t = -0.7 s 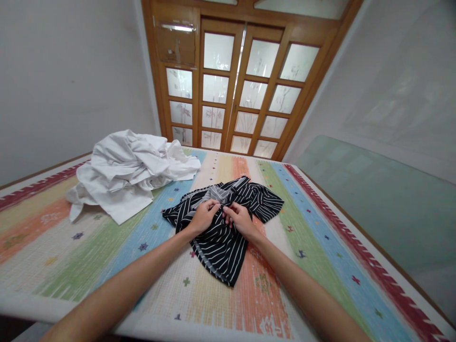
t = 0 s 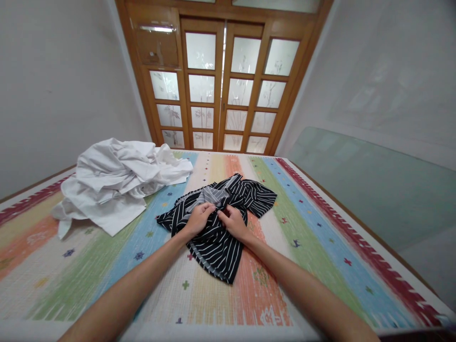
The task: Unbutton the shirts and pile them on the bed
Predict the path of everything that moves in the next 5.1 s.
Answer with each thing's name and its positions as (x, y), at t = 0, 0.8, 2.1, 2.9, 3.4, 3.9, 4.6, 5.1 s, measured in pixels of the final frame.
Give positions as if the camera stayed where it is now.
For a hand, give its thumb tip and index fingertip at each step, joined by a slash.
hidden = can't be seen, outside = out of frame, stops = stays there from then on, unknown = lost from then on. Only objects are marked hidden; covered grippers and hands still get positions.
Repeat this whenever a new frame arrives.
black shirt with white stripes: (219, 223) (218, 223) (218, 190) (216, 212) (217, 210) (217, 211) (216, 214) (216, 214)
left hand: (216, 207)/(217, 211) (220, 216)/(218, 214) (205, 155)/(204, 155) (202, 185)/(203, 189) (207, 200)/(202, 208) (221, 195)/(219, 198) (222, 205)/(219, 211) (221, 205)/(220, 209)
right hand: (218, 212)/(221, 216) (228, 205)/(229, 208) (258, 147)/(254, 159) (220, 199)/(221, 201) (220, 195)/(225, 200) (224, 194)/(227, 200) (222, 200)/(226, 206) (221, 201)/(226, 206)

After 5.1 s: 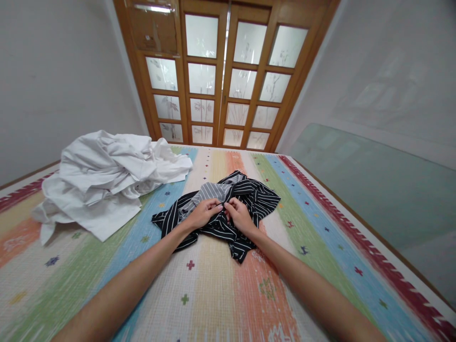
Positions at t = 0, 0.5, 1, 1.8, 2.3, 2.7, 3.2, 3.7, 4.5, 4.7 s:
black shirt with white stripes: (218, 218) (218, 218) (218, 216) (218, 216) (218, 216) (218, 217) (218, 218) (223, 208) (218, 213) (219, 214)
left hand: (224, 207)/(222, 211) (225, 210)/(221, 215) (222, 204)/(219, 214) (223, 205)/(222, 213) (223, 204)/(222, 209) (224, 206)/(223, 210) (225, 209)/(223, 213) (209, 191)/(209, 190) (207, 196)/(205, 197) (208, 198)/(212, 185)
right hand: (224, 204)/(228, 209) (223, 206)/(227, 210) (223, 209)/(225, 210) (228, 207)/(229, 209) (224, 208)/(227, 211) (224, 209)/(229, 212) (227, 206)/(234, 209) (263, 174)/(268, 178) (229, 200)/(232, 202) (230, 202)/(231, 206)

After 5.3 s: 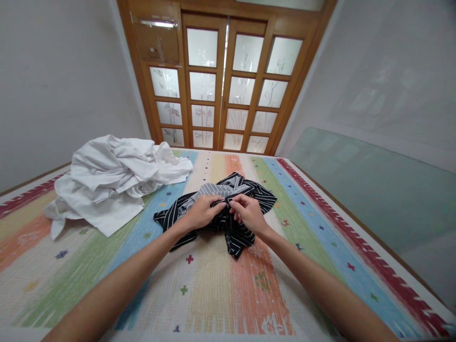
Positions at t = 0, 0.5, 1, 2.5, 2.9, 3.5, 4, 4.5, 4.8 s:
black shirt with white stripes: (221, 217) (223, 218) (221, 205) hidden (131, 153) (126, 157) (124, 176) stops
left hand: (227, 204)/(228, 209) (227, 210)/(232, 214) (175, 176)/(178, 178) unknown
right hand: (230, 202)/(231, 206) (230, 203)/(233, 208) (287, 174)/(290, 180) (213, 215)/(207, 210) (220, 232)/(215, 228) (224, 232)/(217, 230) (241, 214)/(235, 211) (232, 217)/(230, 205) (232, 217)/(229, 205)

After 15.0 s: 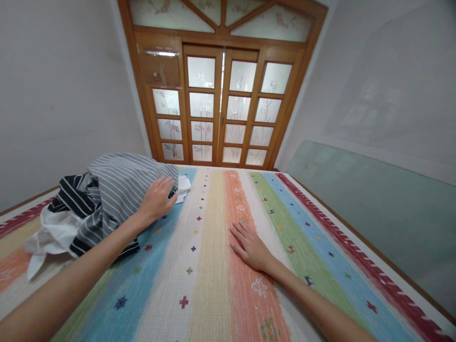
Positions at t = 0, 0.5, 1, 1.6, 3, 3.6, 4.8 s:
black shirt with white stripes: (116, 198) (120, 197) (126, 196) (203, 241) (227, 230) (225, 246) (228, 240)
left hand: (176, 195)/(175, 184) (139, 180)/(135, 176) (161, 158)/(166, 171) (259, 278)/(251, 285) (196, 240)/(206, 244) (203, 215)/(198, 217) (195, 211)/(195, 210)
right hand: (232, 245)/(230, 229) (231, 245)/(230, 229) (232, 244)/(230, 229) (251, 211)/(244, 207) (257, 249)/(263, 251) (240, 211)/(246, 216) (260, 206)/(260, 207)

